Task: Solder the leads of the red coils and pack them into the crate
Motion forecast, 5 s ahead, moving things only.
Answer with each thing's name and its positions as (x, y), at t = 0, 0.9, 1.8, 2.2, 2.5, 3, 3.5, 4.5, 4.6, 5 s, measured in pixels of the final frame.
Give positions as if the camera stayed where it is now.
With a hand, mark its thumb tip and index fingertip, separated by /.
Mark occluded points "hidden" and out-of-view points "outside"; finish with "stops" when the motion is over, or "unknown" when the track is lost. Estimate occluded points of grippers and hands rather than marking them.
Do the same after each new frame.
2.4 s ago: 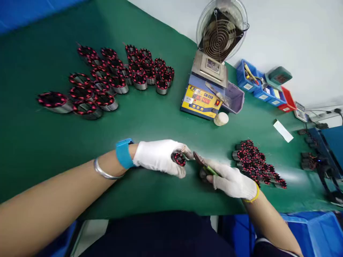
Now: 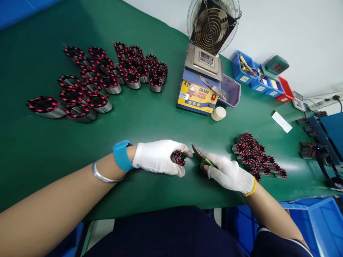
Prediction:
green-handled cutting pliers: (204, 158) (201, 160) (202, 141) (213, 146) stops
red wound coil: (178, 158) (178, 159) (181, 152) (199, 161) (241, 169) hidden hidden hidden hidden hidden
red wound coil: (81, 113) (81, 113) (81, 113) hidden hidden hidden (160, 137) (173, 128) stops
flat metal scraper blade: (212, 86) (212, 86) (212, 86) (212, 86) (212, 86) (212, 86) (212, 86) (226, 57) (223, 60) (222, 59)
left hand: (184, 174)/(191, 158) (182, 176)/(189, 164) (190, 166)/(193, 140) (190, 174)/(196, 143) (195, 164)/(195, 140) (127, 130)/(114, 115) (160, 143)/(160, 139) (174, 129)/(171, 129) (172, 130)/(171, 128) (169, 131)/(172, 127)
right hand: (207, 167)/(197, 155) (208, 171)/(194, 159) (200, 157)/(202, 138) (197, 172)/(195, 163) (242, 174)/(243, 169) (196, 172)/(192, 161) (174, 149)/(174, 131) (233, 64)/(232, 61) (232, 62)/(229, 61) (228, 64)/(226, 63)

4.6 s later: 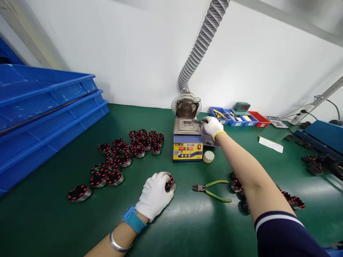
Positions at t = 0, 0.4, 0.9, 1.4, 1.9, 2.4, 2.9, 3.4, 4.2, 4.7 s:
flat metal scraper blade: (197, 122) (197, 122) (195, 121) (191, 123) (192, 123) (201, 126) (190, 123) hidden hidden (207, 130)
right hand: (202, 122)/(202, 121) (201, 124)/(200, 122) (200, 124)/(199, 122) (198, 126)/(195, 122) (197, 124)/(194, 121) (203, 127)/(202, 125) (194, 122)/(195, 122) (186, 120)/(188, 116) unknown

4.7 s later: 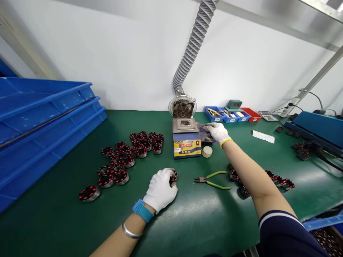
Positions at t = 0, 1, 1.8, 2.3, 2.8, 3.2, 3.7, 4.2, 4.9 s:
red wound coil: (173, 178) (175, 178) (185, 175) (185, 177) (185, 174) (187, 173) (192, 125) (187, 112) (180, 127)
flat metal scraper blade: (204, 126) (187, 136) stops
left hand: (172, 183)/(174, 176) (181, 181)/(176, 167) (179, 173)/(178, 178) (177, 176)/(176, 181) (181, 181)/(180, 185) (181, 178)/(179, 184) (181, 175)/(179, 181) (180, 178)/(181, 180) (178, 172)/(177, 166)
right hand: (206, 128)/(204, 127) (178, 183)/(177, 171) (185, 178)/(187, 166) (185, 179)/(186, 167) (186, 179)/(188, 166) (187, 180)/(189, 165) (193, 131)/(193, 120) (187, 121)/(186, 113) (178, 132)/(180, 125)

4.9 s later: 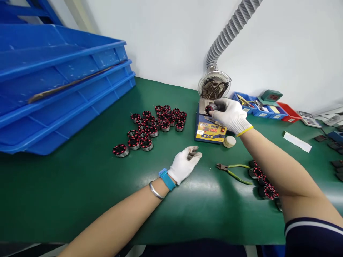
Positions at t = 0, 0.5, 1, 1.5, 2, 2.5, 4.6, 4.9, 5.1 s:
red wound coil: (212, 109) (218, 96) (217, 95) (188, 145) (216, 108) (218, 101) (272, 185) hidden hidden
red wound coil: (146, 144) (146, 144) (146, 144) (146, 144) (146, 144) (146, 144) (146, 144) (144, 143) (161, 150)
left hand: (200, 155)/(198, 149) (200, 155)/(197, 148) (200, 154)/(198, 148) (189, 153)/(182, 138) (199, 155)/(191, 140) (199, 157)/(194, 142) (191, 161)/(188, 147) (156, 151)/(148, 146) (168, 153)/(165, 152)
right hand: (209, 114)/(211, 106) (218, 103)/(217, 93) (216, 104)/(217, 93) (187, 147)/(187, 140) (214, 111)/(215, 105) (217, 104)/(219, 97) (271, 187)/(269, 183) (261, 180)/(257, 168) (221, 187)/(216, 169)

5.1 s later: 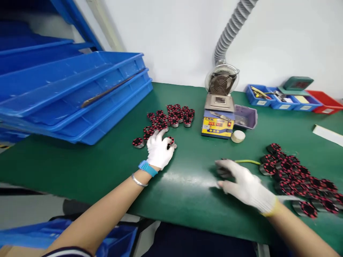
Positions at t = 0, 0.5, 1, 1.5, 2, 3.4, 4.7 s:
red wound coil: (170, 143) (203, 154) (208, 152) (210, 152) (214, 148) (215, 102) (224, 86)
left hand: (175, 145)/(173, 144) (209, 158)/(208, 141) (201, 157)/(200, 161) (203, 149)/(199, 156) (200, 146)/(198, 151) (203, 144)/(200, 137) (207, 152)/(200, 134)
right hand: (221, 177)/(218, 161) (208, 156)/(209, 146) (210, 154)/(214, 144) (211, 154)/(215, 144) (215, 149)/(219, 140) (211, 101)/(214, 94) (220, 89)/(221, 89)

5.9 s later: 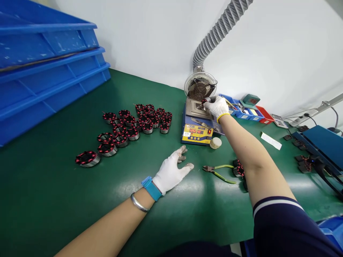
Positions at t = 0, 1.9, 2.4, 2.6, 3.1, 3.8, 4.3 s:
red wound coil: (207, 104) (215, 112) (246, 173) (251, 172) hidden hidden hidden
red wound coil: (165, 128) (165, 128) (166, 135) (173, 148) (177, 165) (190, 164) (194, 160)
left hand: (192, 164)/(185, 147) (173, 137)/(162, 124) (176, 138)/(168, 135) (179, 150)/(173, 147) (184, 173)/(177, 159) (189, 172)/(190, 167) (192, 170)/(187, 164)
right hand: (205, 104)/(207, 102) (215, 115)/(213, 112) (251, 193)/(246, 187) (248, 189)/(242, 175) (187, 171)/(184, 160) (192, 168)/(194, 154) (195, 163)/(197, 153)

